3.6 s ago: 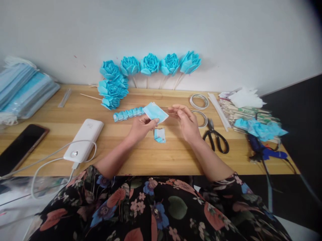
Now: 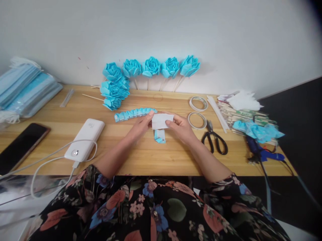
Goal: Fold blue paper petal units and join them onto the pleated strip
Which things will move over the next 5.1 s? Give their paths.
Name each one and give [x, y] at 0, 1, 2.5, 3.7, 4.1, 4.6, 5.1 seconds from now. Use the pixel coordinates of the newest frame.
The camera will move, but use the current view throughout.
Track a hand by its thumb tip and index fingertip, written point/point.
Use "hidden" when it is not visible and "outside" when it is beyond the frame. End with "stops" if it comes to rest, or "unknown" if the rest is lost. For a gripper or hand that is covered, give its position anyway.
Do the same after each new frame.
blue and white paper square: [162, 121] [160, 124] [158, 127] [159, 115] [160, 115] [159, 117] [161, 120]
left hand: [156, 113]/[164, 118] [154, 120]/[157, 117] [163, 127]/[157, 131] [163, 122]/[159, 118] [161, 121]/[159, 117] [160, 118]/[160, 120] [161, 121]/[163, 120]
right hand: [165, 121]/[161, 114] [169, 121]/[165, 120] [164, 124]/[163, 122] [170, 115]/[168, 113] [169, 121]/[168, 113] [168, 122]/[169, 120] [168, 120]/[168, 120]

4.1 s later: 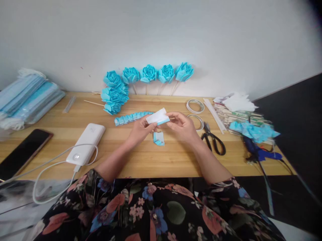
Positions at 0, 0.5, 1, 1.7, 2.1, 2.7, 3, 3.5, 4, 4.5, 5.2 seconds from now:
blue and white paper square: [158, 118] [157, 120] [159, 123] [158, 120] [159, 121] [159, 118] [159, 118] [157, 120] [167, 131] [178, 131] [177, 121]
black scissors: [211, 139] [211, 139] [211, 139] [211, 139] [211, 139] [211, 139] [211, 139] [211, 139] [208, 139] [222, 140] [205, 129]
left hand: [159, 124]/[157, 120] [158, 121]/[158, 123] [159, 124]/[161, 122] [158, 126]/[158, 115] [157, 126]/[159, 114] [158, 121]/[155, 129] [157, 120]/[155, 127] [155, 119]/[154, 126] [164, 130]/[162, 133] [172, 128]/[168, 133] [175, 123]/[173, 111]
right hand: [166, 124]/[166, 116] [166, 124]/[167, 123] [166, 122]/[166, 122] [165, 123]/[165, 117] [163, 126]/[163, 112] [161, 124]/[163, 109] [161, 124]/[162, 109] [212, 130]/[209, 123] [211, 146]/[213, 137] [212, 142]/[214, 129] [197, 130]/[195, 120]

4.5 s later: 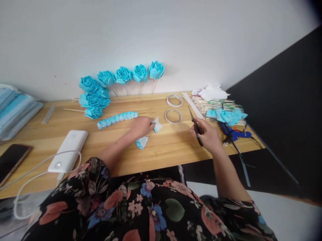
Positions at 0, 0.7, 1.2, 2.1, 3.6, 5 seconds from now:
blue and white paper square: [156, 125] [154, 116] stops
black scissors: [196, 127] [181, 120] [179, 120] [166, 140] [159, 150] [168, 142]
thin white tape roll: [173, 116] [174, 115] [168, 125] [158, 116] [156, 114] [159, 119]
left hand: [153, 123]/[151, 129] [155, 119]/[153, 107] [164, 125]/[164, 127] [149, 118]/[151, 124] [152, 120]/[150, 124] [151, 128]/[151, 131]
right hand: [189, 130]/[190, 119] [176, 121]/[173, 113] [170, 124]/[168, 112] [166, 142]/[154, 140] [158, 160]/[147, 152] [165, 142]/[155, 147]

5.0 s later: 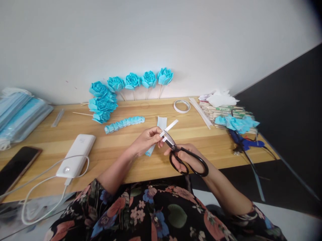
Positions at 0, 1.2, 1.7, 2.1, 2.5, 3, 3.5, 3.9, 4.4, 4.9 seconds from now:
blue and white paper square: [162, 123] [162, 123] [162, 125] [156, 120] [150, 125] [146, 123] stops
black scissors: [180, 153] [220, 148] [193, 151] [183, 147] [177, 147] stops
thin white tape roll: [170, 127] [192, 131] [193, 131] [193, 131] [198, 126] stops
left hand: [162, 136]/[160, 138] [194, 138]/[197, 133] [163, 117]/[159, 116] [154, 114]/[152, 116] [146, 119]/[142, 122] [141, 119]/[141, 123] [144, 123]/[145, 121] [145, 124]/[147, 121] [142, 119]/[149, 122] [148, 126]/[147, 122]
right hand: [177, 152]/[165, 155] [239, 157]/[207, 138] [195, 149]/[192, 154] [184, 142]/[183, 145] [192, 128]/[193, 132] [152, 121]/[155, 123] [157, 122]/[152, 116] [152, 127]/[151, 123] [153, 124]/[154, 125] [154, 122]/[152, 116]

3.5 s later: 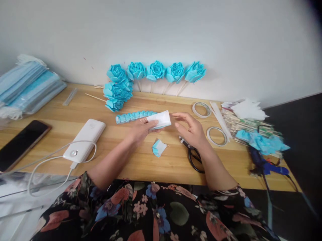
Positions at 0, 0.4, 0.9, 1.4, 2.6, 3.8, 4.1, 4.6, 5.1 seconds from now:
left hand: [161, 122]/[162, 119] [163, 123]/[164, 120] [161, 118]/[166, 121] [165, 126]/[162, 121] [163, 123]/[162, 127] [164, 126]/[164, 133] [163, 125]/[163, 128] [165, 127]/[164, 127] [166, 127]/[166, 126]
right hand: [175, 123]/[171, 115] [169, 127]/[169, 123] [170, 125]/[171, 126] [173, 123]/[171, 116] [178, 125]/[170, 115] [169, 128]/[170, 128] [168, 131]/[162, 126] [165, 132]/[162, 132] [168, 128]/[168, 128]

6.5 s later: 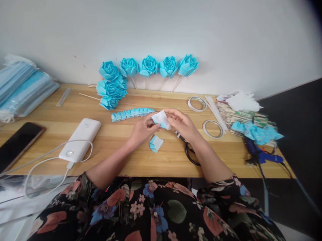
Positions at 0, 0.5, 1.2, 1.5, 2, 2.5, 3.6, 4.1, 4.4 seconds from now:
left hand: [161, 125]/[160, 115] [160, 122]/[159, 117] [157, 122]/[160, 115] [156, 122]/[160, 115] [158, 122]/[159, 114] [158, 119]/[158, 113] [159, 120]/[159, 116] [158, 119]/[158, 116] [162, 123]/[162, 119]
right hand: [167, 118]/[162, 112] [165, 122]/[164, 118] [166, 121]/[165, 122] [167, 121]/[167, 122] [166, 121]/[167, 122] [164, 125]/[161, 116] [165, 124]/[160, 126] [167, 122]/[161, 118] [163, 124]/[163, 114]

